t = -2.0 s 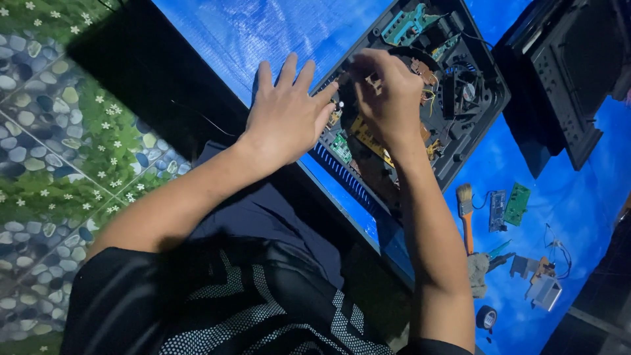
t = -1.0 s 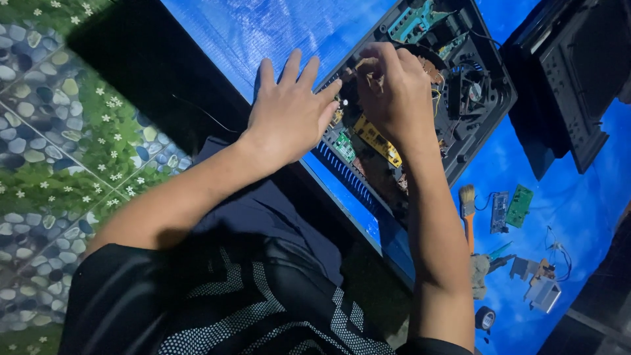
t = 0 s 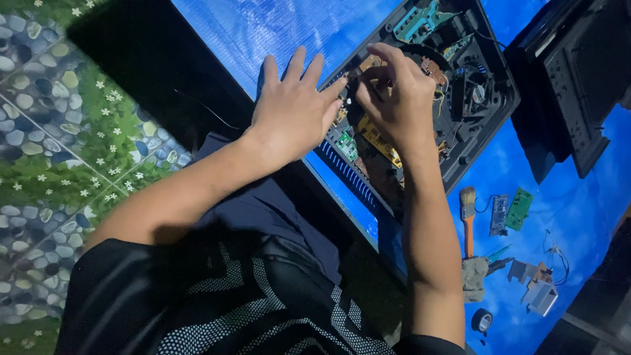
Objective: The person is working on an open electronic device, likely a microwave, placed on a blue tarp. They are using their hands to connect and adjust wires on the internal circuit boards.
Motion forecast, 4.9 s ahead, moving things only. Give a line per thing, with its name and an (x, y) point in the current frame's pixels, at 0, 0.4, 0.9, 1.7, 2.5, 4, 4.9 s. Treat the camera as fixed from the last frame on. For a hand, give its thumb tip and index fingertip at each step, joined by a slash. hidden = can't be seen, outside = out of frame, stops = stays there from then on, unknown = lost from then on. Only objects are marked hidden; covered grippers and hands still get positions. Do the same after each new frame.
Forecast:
short thin white wire: (358, 71) (356, 69) (357, 71) (356, 72) (369, 72) (403, 78) (365, 82)
left hand: (333, 103)/(337, 76) (334, 102)/(335, 77) (334, 103)/(336, 76) (333, 101)/(336, 75) (333, 102)/(339, 70) (341, 87)/(343, 102) (352, 65)/(377, 65)
right hand: (364, 80)/(372, 43) (363, 78)/(371, 45) (374, 77)/(378, 42) (364, 79)/(379, 36) (379, 75)/(377, 58) (430, 57)/(432, 53) (373, 73)/(380, 58)

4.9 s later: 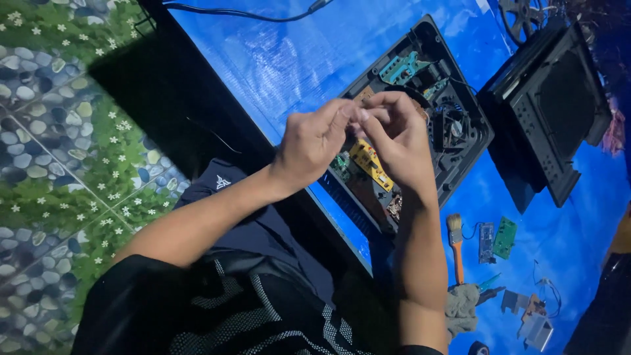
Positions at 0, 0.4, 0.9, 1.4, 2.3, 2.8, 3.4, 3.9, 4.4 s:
short thin white wire: (355, 121) (352, 121) (352, 156) (347, 184) (355, 174) (371, 172) (356, 200) (379, 162) (380, 153)
left hand: (343, 107)/(363, 107) (347, 120)/(337, 132) (342, 153)/(332, 161) (333, 178)/(325, 179) (327, 170)/(328, 171) (357, 177)/(333, 187) (352, 211)/(327, 223) (379, 168)/(359, 187) (380, 163)/(354, 186)
right hand: (361, 115)/(366, 104) (355, 130)/(356, 120) (358, 159)/(357, 156) (356, 194)/(356, 189) (366, 182)/(372, 175) (374, 168)/(379, 172) (474, 135)/(479, 138) (382, 161)/(384, 146) (385, 152)/(383, 141)

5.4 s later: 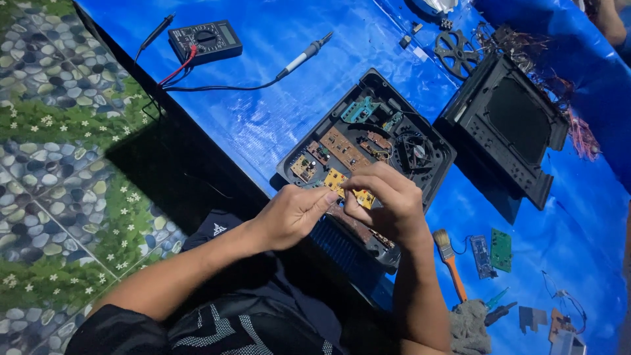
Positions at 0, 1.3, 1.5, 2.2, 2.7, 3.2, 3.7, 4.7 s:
short thin white wire: (341, 195) (344, 181) (335, 200) (317, 167) (317, 168) (314, 167) (313, 167) (322, 187)
left hand: (331, 192)/(318, 221) (337, 187)/(320, 222) (331, 200)/(317, 234) (311, 173)/(299, 215) (309, 172)/(298, 214) (307, 172)/(296, 215) (307, 173)/(296, 215) (321, 187)/(307, 219)
right hand: (347, 187)/(346, 186) (351, 170)/(352, 168) (398, 149)/(396, 147) (371, 158)/(381, 140) (365, 164)/(372, 154) (363, 168)/(374, 169) (363, 179)/(375, 170) (333, 187)/(325, 182)

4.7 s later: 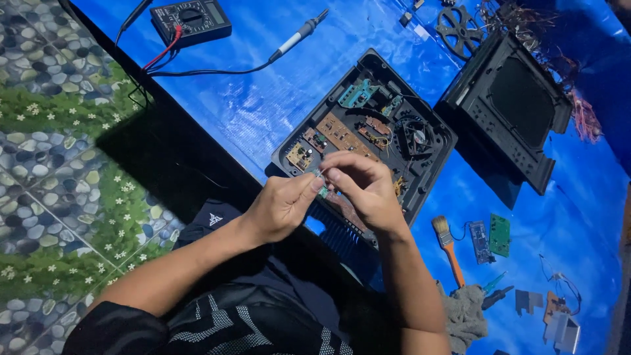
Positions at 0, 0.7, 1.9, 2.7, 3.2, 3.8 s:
left hand: (321, 175)/(306, 208) (317, 177)/(308, 203) (307, 160)/(305, 141) (308, 162)/(303, 149) stops
right hand: (334, 172)/(325, 166) (397, 141)/(394, 136) (326, 142)/(327, 136) (323, 144)/(319, 138) (320, 140)/(319, 136) (317, 144)/(319, 138)

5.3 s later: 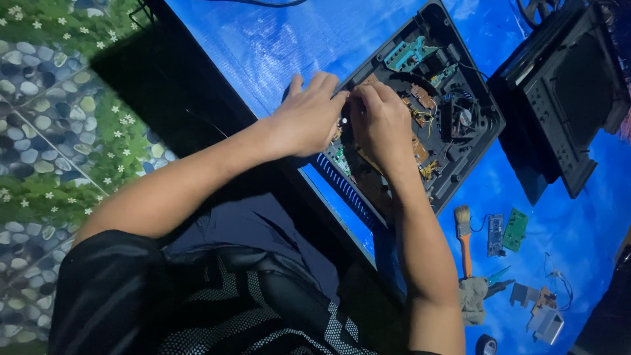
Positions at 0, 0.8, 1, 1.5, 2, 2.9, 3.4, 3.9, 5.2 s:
left hand: (331, 118)/(340, 96) (314, 119)/(340, 95) (308, 131)/(324, 120) (323, 131)/(331, 104) (322, 131)/(326, 105) (323, 131)/(328, 102) (327, 131)/(318, 126) (331, 140)/(316, 129) (334, 142)/(315, 129)
right hand: (354, 101)/(352, 96) (367, 111)/(367, 90) (372, 117)/(369, 94) (367, 113)/(366, 96) (372, 113)/(371, 98) (360, 117)/(364, 106) (352, 111)/(363, 104) stops

